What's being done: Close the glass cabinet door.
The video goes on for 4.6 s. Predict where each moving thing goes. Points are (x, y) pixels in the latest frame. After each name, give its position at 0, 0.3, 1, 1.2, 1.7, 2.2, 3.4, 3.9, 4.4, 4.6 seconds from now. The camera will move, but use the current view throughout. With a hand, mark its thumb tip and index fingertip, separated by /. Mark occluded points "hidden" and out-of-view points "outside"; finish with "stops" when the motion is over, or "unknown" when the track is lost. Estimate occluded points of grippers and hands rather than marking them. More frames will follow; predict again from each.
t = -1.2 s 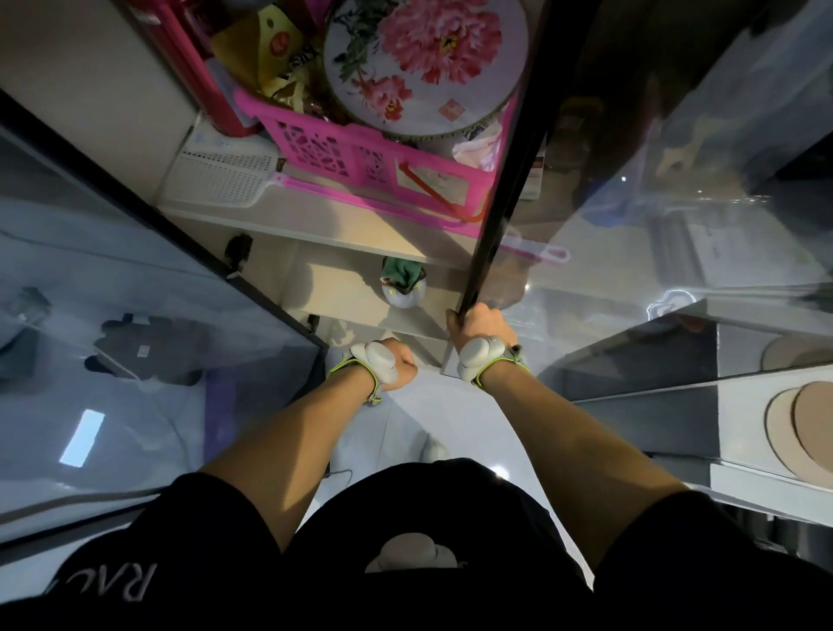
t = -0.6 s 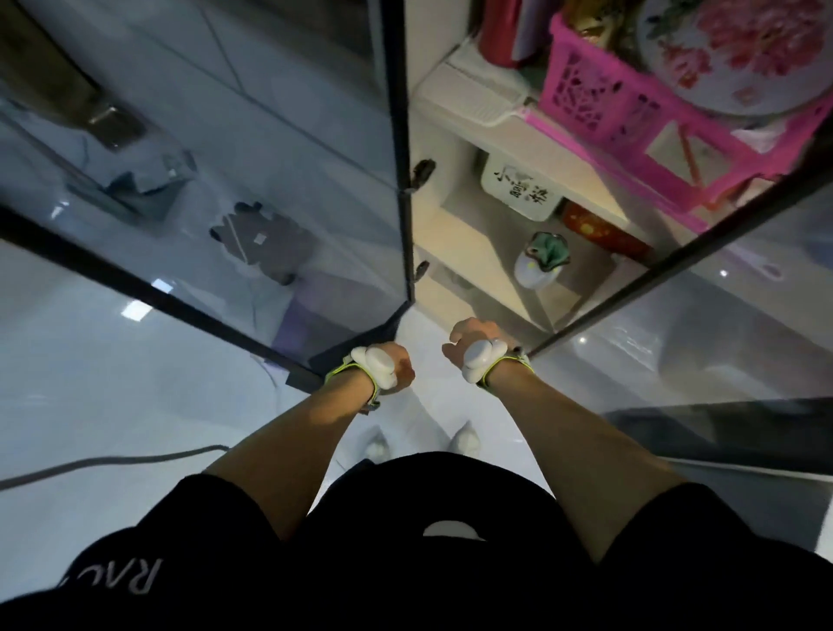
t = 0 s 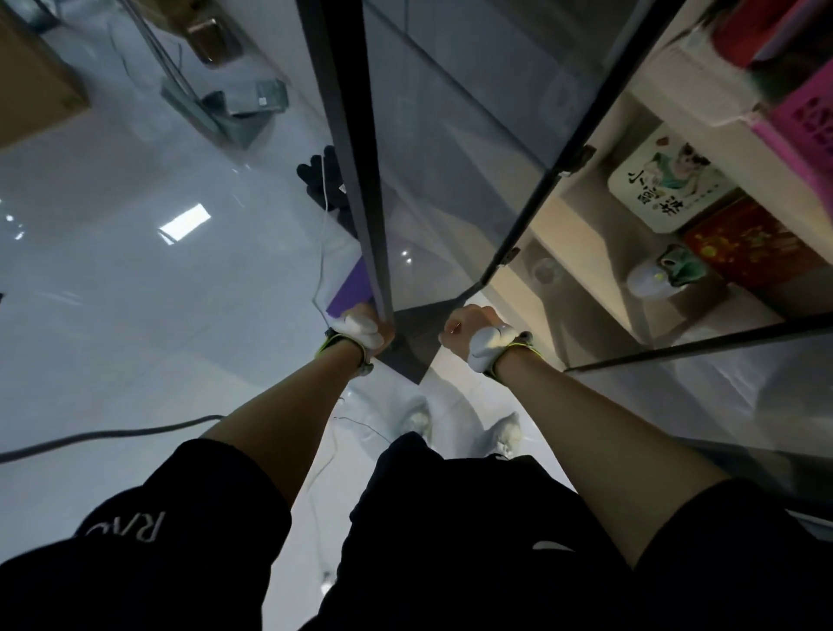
black-framed glass cabinet door: (462, 150) (468, 155) (469, 185) (482, 186) (600, 200) (688, 164) (797, 121) (815, 125) (819, 124) (827, 128)
left hand: (387, 319)/(378, 318) (377, 305)/(371, 275) (413, 362)/(415, 333) (447, 374)/(450, 354) (560, 394)/(570, 386) (664, 381)/(658, 381) (771, 351)/(761, 348) (784, 338)/(773, 338) (779, 322)/(790, 324) (782, 322)/(792, 325)
right hand: (443, 330)/(453, 334) (454, 350)/(460, 351) (518, 400)/(520, 398) (559, 412)/(562, 408) (671, 435)/(665, 426) (781, 409)/(768, 403) outside outside outside outside

